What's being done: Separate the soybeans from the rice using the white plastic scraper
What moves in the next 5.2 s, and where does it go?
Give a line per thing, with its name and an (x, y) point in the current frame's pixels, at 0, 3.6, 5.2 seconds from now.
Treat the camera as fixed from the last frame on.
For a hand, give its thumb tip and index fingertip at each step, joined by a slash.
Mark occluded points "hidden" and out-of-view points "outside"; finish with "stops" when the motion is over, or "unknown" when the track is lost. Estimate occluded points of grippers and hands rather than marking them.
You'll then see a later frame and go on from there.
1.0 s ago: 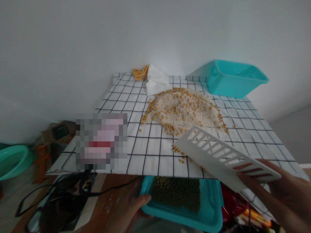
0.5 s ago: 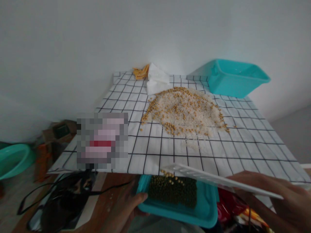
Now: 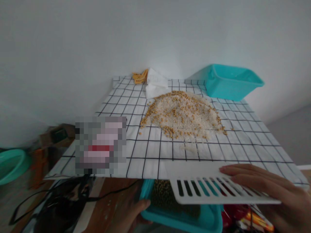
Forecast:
white slotted plastic scraper: (216, 186) (218, 164) hidden
left hand: (148, 199)/(151, 180) (144, 195)/(144, 180) unknown
right hand: (246, 196)/(231, 183) (233, 173)/(229, 168) unknown

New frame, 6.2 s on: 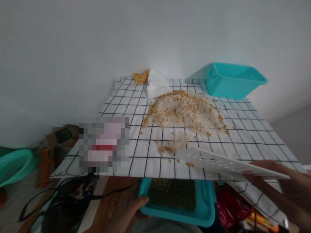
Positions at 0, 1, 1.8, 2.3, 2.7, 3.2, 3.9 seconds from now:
white slotted plastic scraper: (229, 165) (227, 170) (223, 175) (217, 175) (230, 159) (220, 149) (198, 162)
right hand: (255, 179)/(243, 173) (248, 186)/(239, 178) (244, 188)/(235, 184) (246, 181)/(229, 174) (242, 170)/(233, 163) (233, 161)/(229, 154) (217, 161)/(207, 161)

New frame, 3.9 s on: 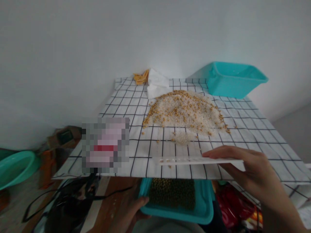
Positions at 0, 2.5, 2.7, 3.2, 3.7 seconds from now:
white slotted plastic scraper: (200, 161) (210, 169) (209, 170) (210, 174) (212, 179)
left hand: (151, 195)/(148, 180) (148, 197)/(148, 187) (149, 195)/(147, 179) (150, 196)/(145, 177) (148, 197)/(147, 184)
right hand: (219, 161)/(210, 161) (233, 171)/(223, 166) (233, 170)/(223, 166) unknown

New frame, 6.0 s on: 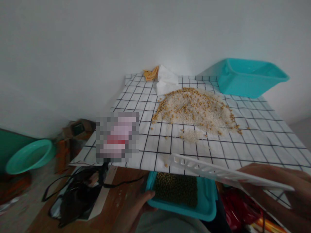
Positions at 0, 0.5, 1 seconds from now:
white slotted plastic scraper: (226, 174) (222, 173) (219, 173)
left hand: (154, 190)/(155, 185) (155, 192)/(154, 182) (153, 189)/(152, 176)

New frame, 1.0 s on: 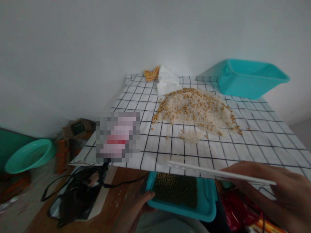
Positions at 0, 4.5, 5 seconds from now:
white slotted plastic scraper: (220, 173) (242, 118) (281, 149)
right hand: (237, 181)/(224, 175) (264, 128)/(254, 124) outside/(298, 156)

